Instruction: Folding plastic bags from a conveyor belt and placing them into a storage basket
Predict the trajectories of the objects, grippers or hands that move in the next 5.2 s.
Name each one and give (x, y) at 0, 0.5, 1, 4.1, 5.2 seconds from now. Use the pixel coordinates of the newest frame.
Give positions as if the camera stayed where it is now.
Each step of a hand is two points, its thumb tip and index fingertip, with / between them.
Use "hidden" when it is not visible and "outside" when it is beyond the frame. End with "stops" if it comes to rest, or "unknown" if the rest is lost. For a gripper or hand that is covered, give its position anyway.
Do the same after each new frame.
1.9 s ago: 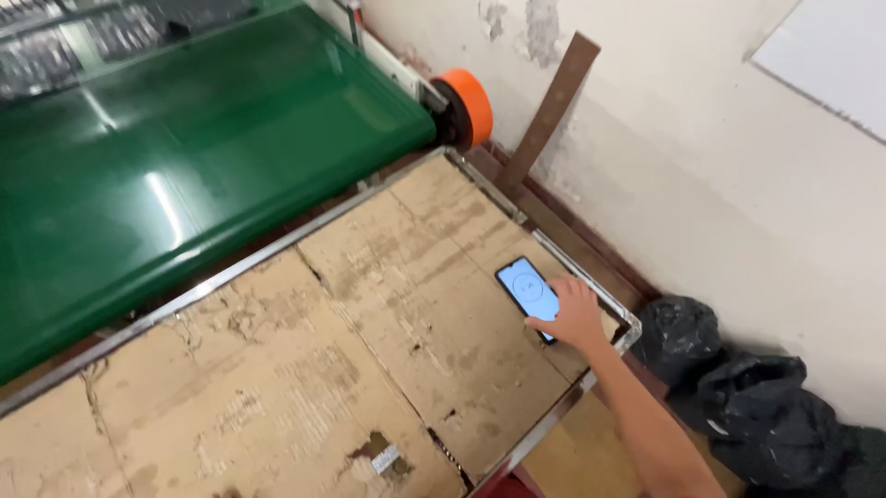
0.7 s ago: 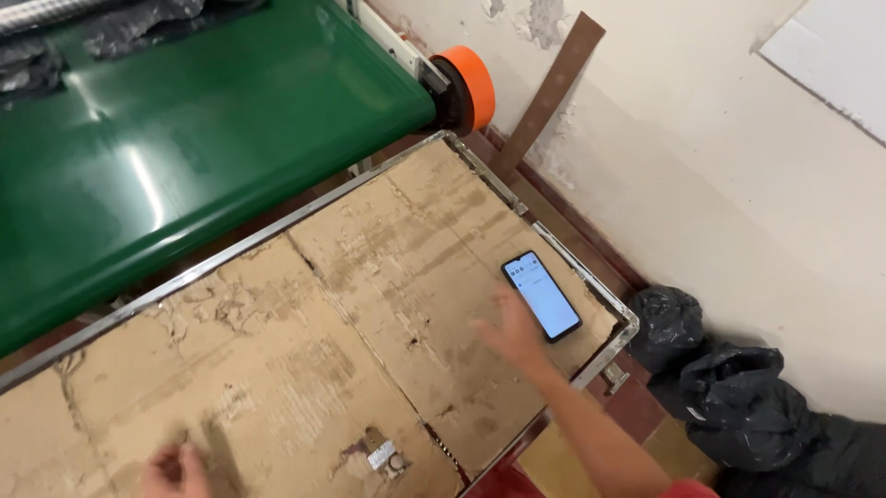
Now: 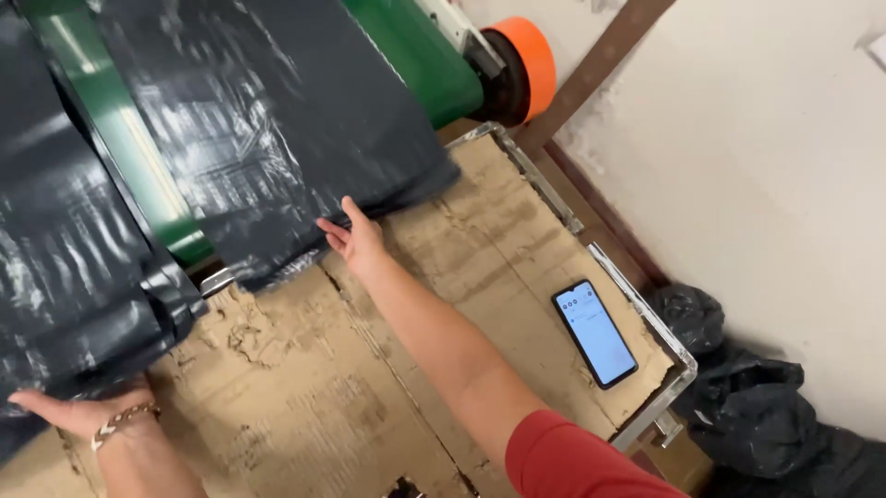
stack of black plastic bags: (69, 256) outside outside outside outside
stack of black plastic bags: (277, 125) (350, 264) (394, 243) stops
right hand: (342, 201)/(344, 210) (431, 412)/(421, 433) outside/(338, 476) (204, 373)/(229, 317) outside

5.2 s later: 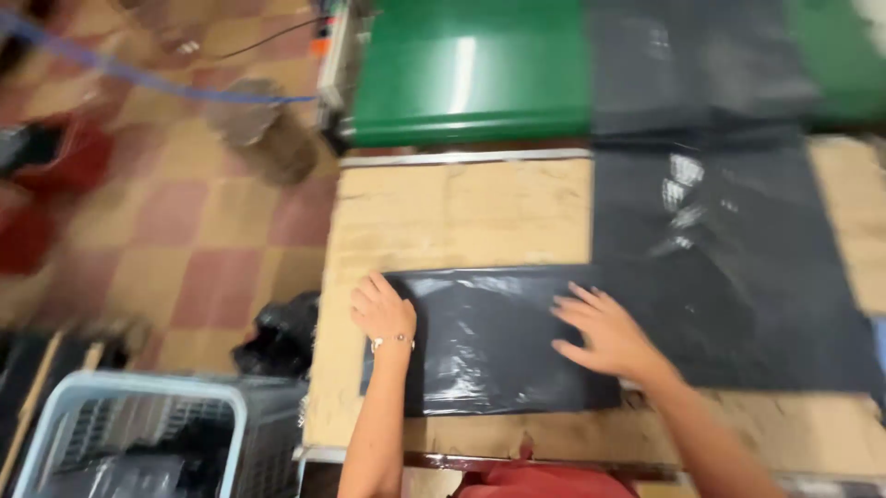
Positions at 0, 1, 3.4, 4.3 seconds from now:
stack of black plastic bags: (491, 339) (480, 389) (429, 358) (429, 358)
stack of black plastic bags: (720, 194) (720, 194) (804, 381) (669, 294)
left hand: (411, 302)/(382, 277) (422, 396)/(430, 409) outside (624, 270)/(625, 257)
right hand: (559, 348)/(562, 323) (496, 457)/(484, 443) outside (763, 205)/(780, 197)

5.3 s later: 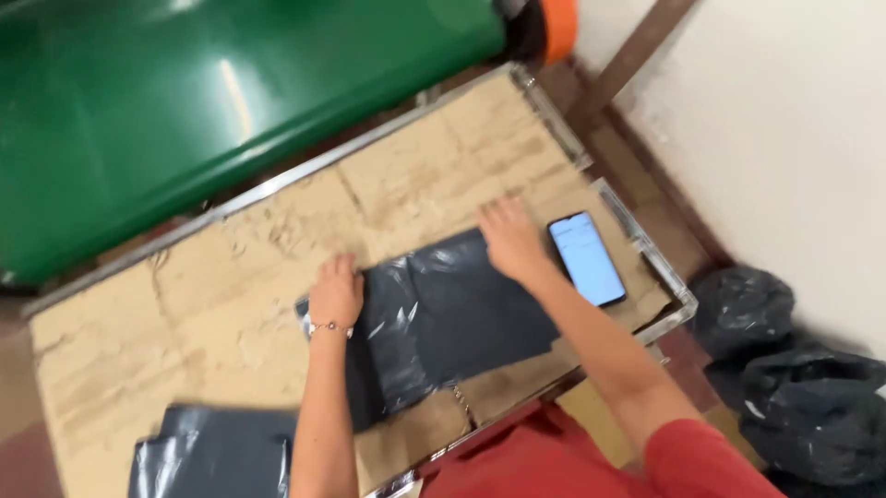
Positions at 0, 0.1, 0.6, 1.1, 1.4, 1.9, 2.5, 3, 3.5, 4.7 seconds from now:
stack of black plastic bags: (215, 457) (215, 457) (215, 457) (215, 457) (215, 457) (215, 457) (215, 457) (251, 455) (262, 453) outside
stack of black plastic bags: (436, 321) (434, 331) (430, 309) (430, 306) (450, 389) (474, 333) (485, 346) (455, 333) (254, 445) outside
left hand: (360, 278)/(353, 257) (376, 285)/(363, 266) (419, 322)/(383, 291) (405, 411)/(405, 407) (437, 393)/(429, 398) (408, 334)/(405, 324) (431, 344)/(412, 344) (149, 484)/(145, 470) (100, 469)/(136, 452) outside
right hand: (490, 236)/(478, 213) (489, 242)/(481, 231) (397, 296)/(389, 266) (464, 385)/(430, 358) (488, 446)/(466, 434) (522, 370)/(509, 369) (512, 305)/(507, 284) (478, 312)/(478, 297) (258, 398)/(264, 395) outside

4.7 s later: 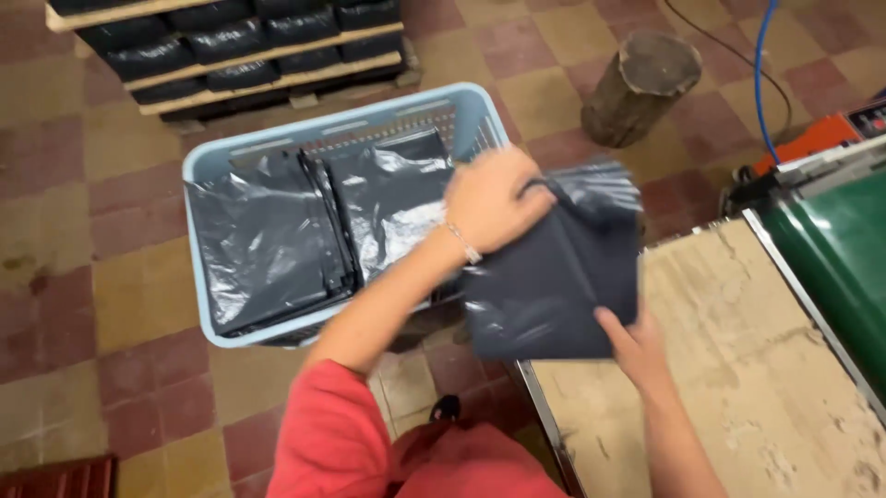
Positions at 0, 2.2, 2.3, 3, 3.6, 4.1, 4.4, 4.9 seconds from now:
right hand: (600, 309)/(615, 283) outside outside outside outside outside outside outside

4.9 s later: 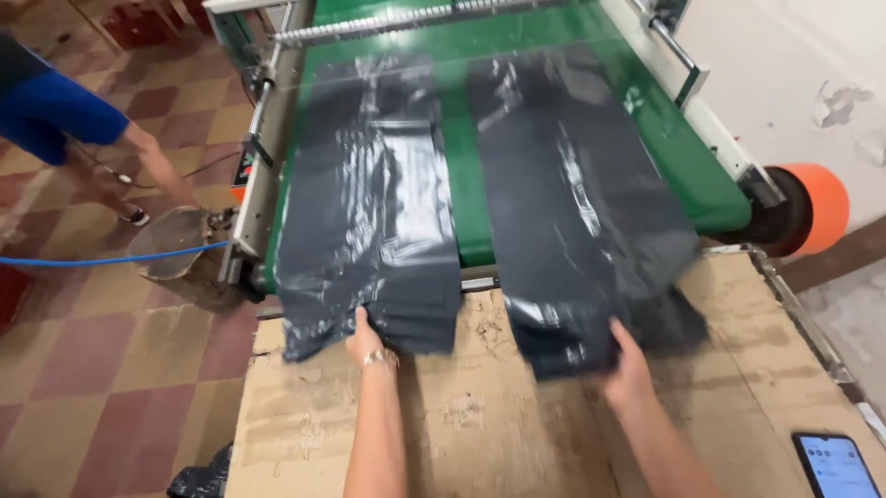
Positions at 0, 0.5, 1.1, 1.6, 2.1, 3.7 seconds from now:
stack of black plastic bags: (371, 208) (365, 429) (369, 451) outside outside (404, 465)
stack of black plastic bags: (581, 214) (620, 332) stops
left hand: (362, 303)/(367, 325) outside outside outside outside (296, 453)/(320, 441)
right hand: (612, 311)/(600, 322) (512, 470)/(491, 462) outside/(481, 495) outside outside (499, 437)/(487, 438)

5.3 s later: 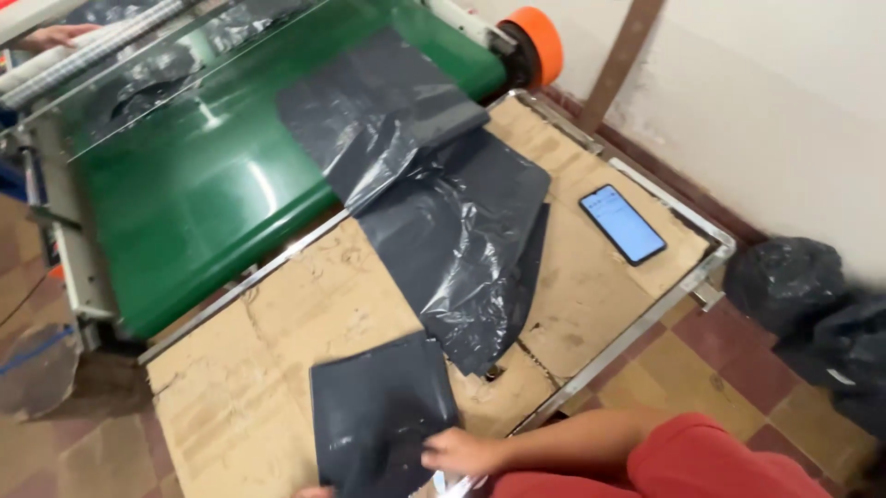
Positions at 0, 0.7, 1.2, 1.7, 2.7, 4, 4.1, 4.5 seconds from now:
stack of black plastic bags: (383, 415) (323, 463) stops
stack of black plastic bags: (422, 194) (423, 174) (446, 158) (474, 249) (468, 237) (466, 253) (464, 250) (479, 244)
right hand: (421, 458)/(427, 465) (532, 168)/(546, 162) (538, 204)/(528, 201) (589, 289)/(594, 253) (587, 272)/(575, 254) (473, 175)/(485, 150) (466, 172)/(478, 153) (484, 170)/(482, 163)

